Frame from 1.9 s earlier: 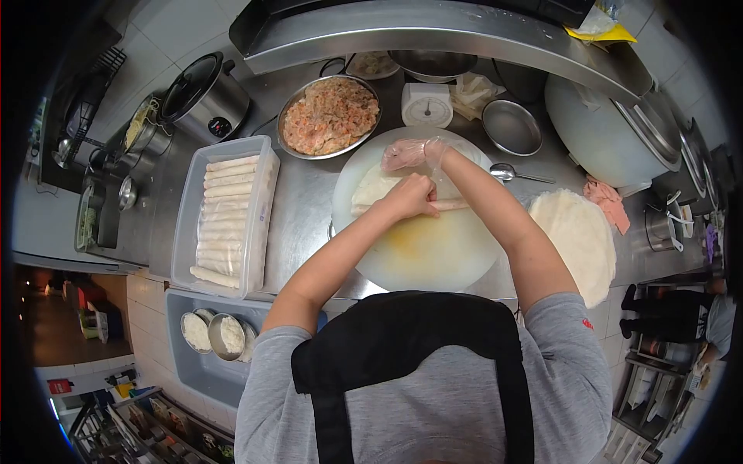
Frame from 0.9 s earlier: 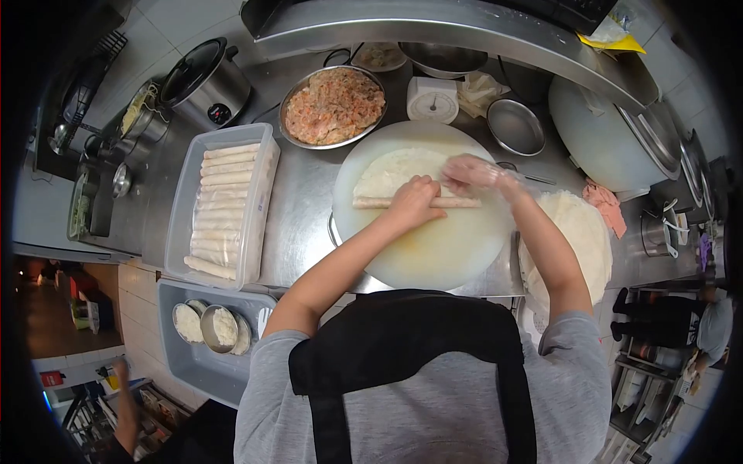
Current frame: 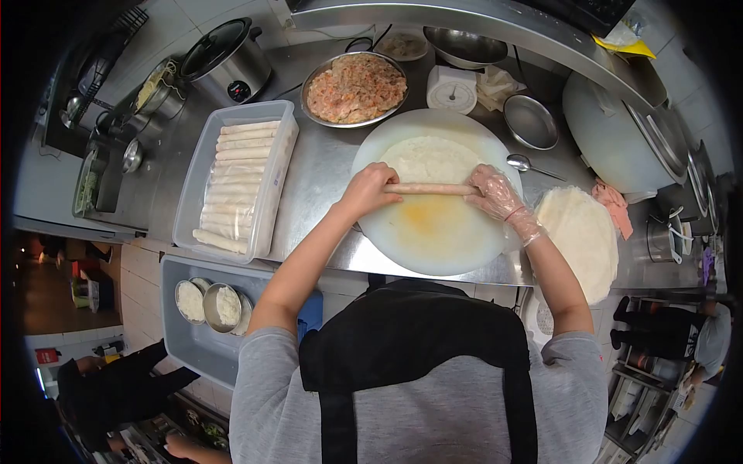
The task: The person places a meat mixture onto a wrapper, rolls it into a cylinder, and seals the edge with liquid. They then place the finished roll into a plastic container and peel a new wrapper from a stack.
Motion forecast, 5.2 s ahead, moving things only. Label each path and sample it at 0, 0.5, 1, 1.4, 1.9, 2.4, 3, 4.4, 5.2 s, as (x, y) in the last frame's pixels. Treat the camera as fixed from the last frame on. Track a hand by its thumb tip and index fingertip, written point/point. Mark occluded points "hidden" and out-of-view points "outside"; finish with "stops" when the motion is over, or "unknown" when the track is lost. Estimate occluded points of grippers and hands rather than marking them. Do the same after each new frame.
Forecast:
meat-filled spring roll: (427, 189) (431, 183) (432, 181) (431, 168) (431, 162) (427, 193) (426, 194) (424, 194) (414, 192)
left hand: (396, 197)/(392, 186) (390, 189)/(387, 186) (415, 210)/(423, 180) (418, 182)/(418, 151) (410, 173)/(423, 157) (439, 241)/(442, 199) (434, 237)/(427, 194) stops
right hand: (471, 197)/(472, 186) (474, 185)/(475, 179) (469, 193)/(459, 182) (461, 173)/(454, 165) (454, 167)/(454, 159) (496, 134)/(499, 132) (471, 161)/(484, 153) (513, 119)/(527, 111) (404, 186)/(415, 164)

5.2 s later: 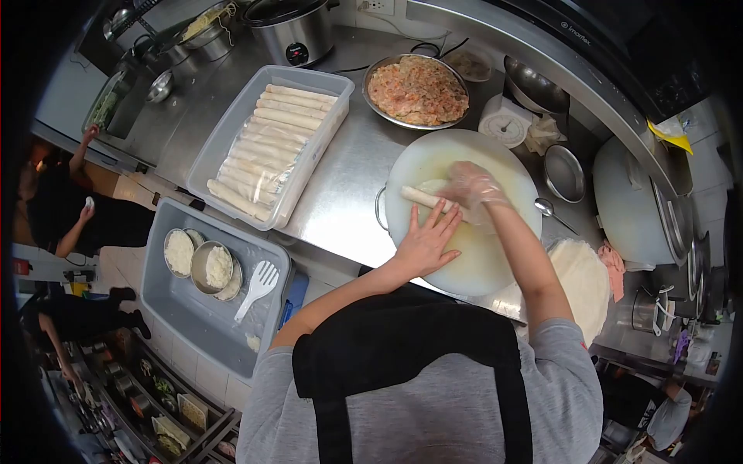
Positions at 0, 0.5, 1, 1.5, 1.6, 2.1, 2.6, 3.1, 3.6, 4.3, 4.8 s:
meat-filled spring roll: (448, 206) (456, 212) (466, 197) (469, 192) (464, 206) (465, 200) (525, 188) (500, 211) (500, 215) (501, 223) (511, 218)
left hand: (458, 253)/(459, 213) (457, 253)/(461, 213) (455, 220)/(468, 195) (454, 193)/(466, 182) (447, 210)/(460, 196) (475, 228)/(483, 187) (535, 201)/(532, 185) (538, 195)/(542, 191) (538, 207)/(534, 209) (543, 197)/(526, 198) (530, 221)/(528, 218)
right hand: (440, 198)/(453, 181) (486, 185)/(500, 177) (482, 206)/(484, 200) (481, 194)/(479, 190) (476, 207)/(474, 204) (528, 213)/(529, 206) (547, 233)/(552, 218) (519, 201)/(530, 176) (534, 207)/(534, 183) (517, 226)/(498, 214) (512, 213)/(525, 191)

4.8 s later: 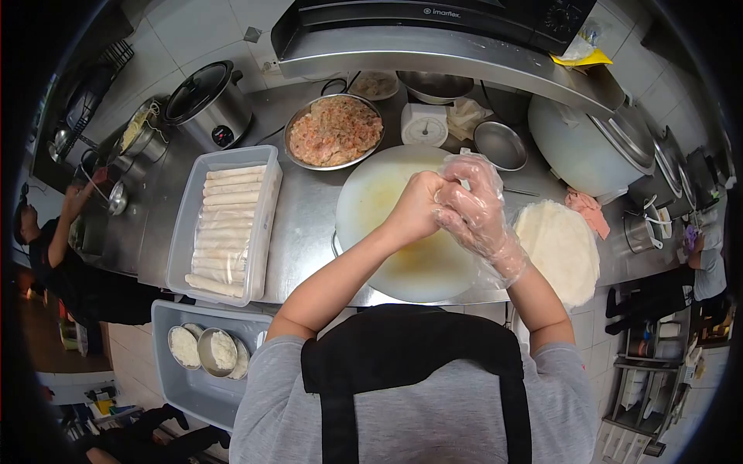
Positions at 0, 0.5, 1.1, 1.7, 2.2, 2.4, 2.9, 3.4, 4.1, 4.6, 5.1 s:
meat-filled spring roll: (439, 218) (442, 213) (441, 203) (413, 175) (418, 238) (414, 223) (424, 218) (423, 223) (428, 235) (429, 217) (420, 213)
left hand: (462, 212)/(459, 210) (475, 206)/(472, 202) (455, 185)/(447, 185) (344, 119)/(393, 103) (447, 240)/(452, 228) (448, 211)/(448, 206) (444, 194)/(445, 187) (454, 209)/(449, 208) (454, 207)/(457, 192) (451, 205)/(436, 208) (449, 208)/(444, 212)
right hand: (434, 214)/(438, 189) (438, 234)/(439, 194) (432, 216)/(433, 181) (439, 220)/(424, 202) (439, 213)/(430, 201) (447, 198)/(442, 175) (427, 220)/(426, 191) (447, 213)/(443, 192) (434, 244)/(414, 244) (432, 225)/(426, 193) (440, 235)/(428, 191)

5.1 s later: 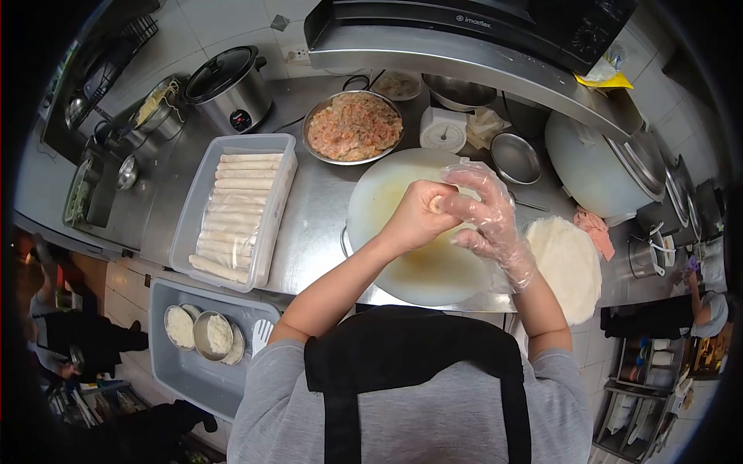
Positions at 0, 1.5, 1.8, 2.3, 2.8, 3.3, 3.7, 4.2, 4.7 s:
meat-filled spring roll: (438, 216) (231, 235) (214, 257) (224, 263) stops
left hand: (464, 214)/(459, 217) (149, 294)/(155, 267) (152, 327)/(152, 306) (213, 242)/(212, 242) (212, 246)/(207, 252) (389, 237)/(394, 222) (520, 280)/(520, 280) (524, 287)/(530, 279) (540, 272)/(541, 258)
right hand: (455, 239)/(446, 195) (224, 234)/(225, 229) (208, 255)/(211, 253) (233, 264)/(230, 253) (253, 237)/(258, 229) (526, 310)/(539, 271) (536, 301)/(541, 287) (541, 280)/(547, 272) (559, 263)/(564, 252)

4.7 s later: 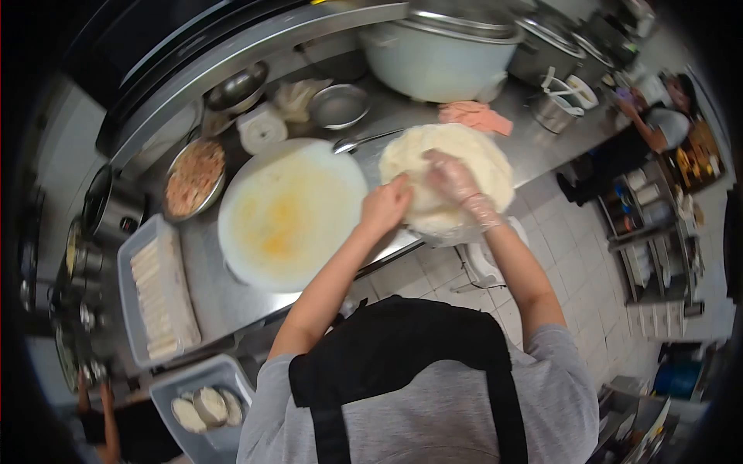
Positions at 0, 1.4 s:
thin round wrapper sheet: (448, 172) (496, 147)
left hand: (409, 191)/(405, 177) (392, 184)/(399, 173)
right hand: (427, 169)/(425, 156) (525, 126)/(534, 130)

